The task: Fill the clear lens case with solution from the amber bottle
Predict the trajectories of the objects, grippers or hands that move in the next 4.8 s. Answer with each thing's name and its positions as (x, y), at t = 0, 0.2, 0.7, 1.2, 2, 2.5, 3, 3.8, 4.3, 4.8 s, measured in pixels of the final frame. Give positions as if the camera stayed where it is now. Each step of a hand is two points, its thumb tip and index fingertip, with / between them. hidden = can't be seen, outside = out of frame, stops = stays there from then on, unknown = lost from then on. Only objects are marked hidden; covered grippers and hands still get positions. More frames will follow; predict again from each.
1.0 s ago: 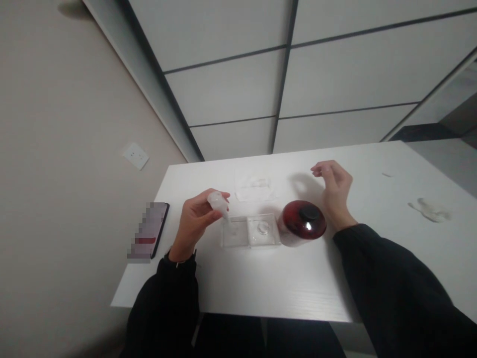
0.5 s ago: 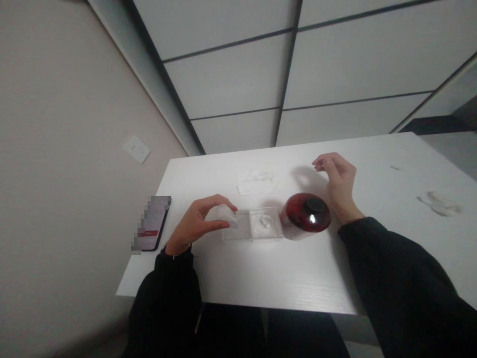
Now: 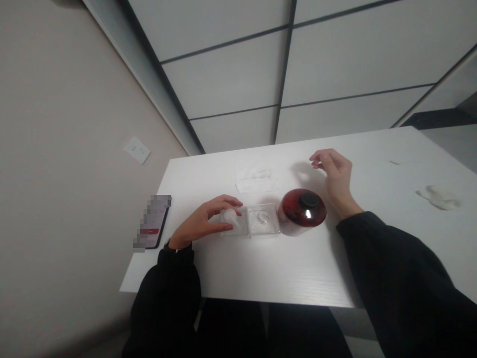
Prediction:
left hand: (236, 229)/(241, 217) (235, 230)/(242, 215) (234, 229)/(239, 217) (236, 228)/(238, 215) (237, 242)/(241, 218) stops
right hand: (320, 151)/(312, 162) (318, 152)/(311, 162) (316, 153)/(309, 162) (314, 154)/(308, 163) stops

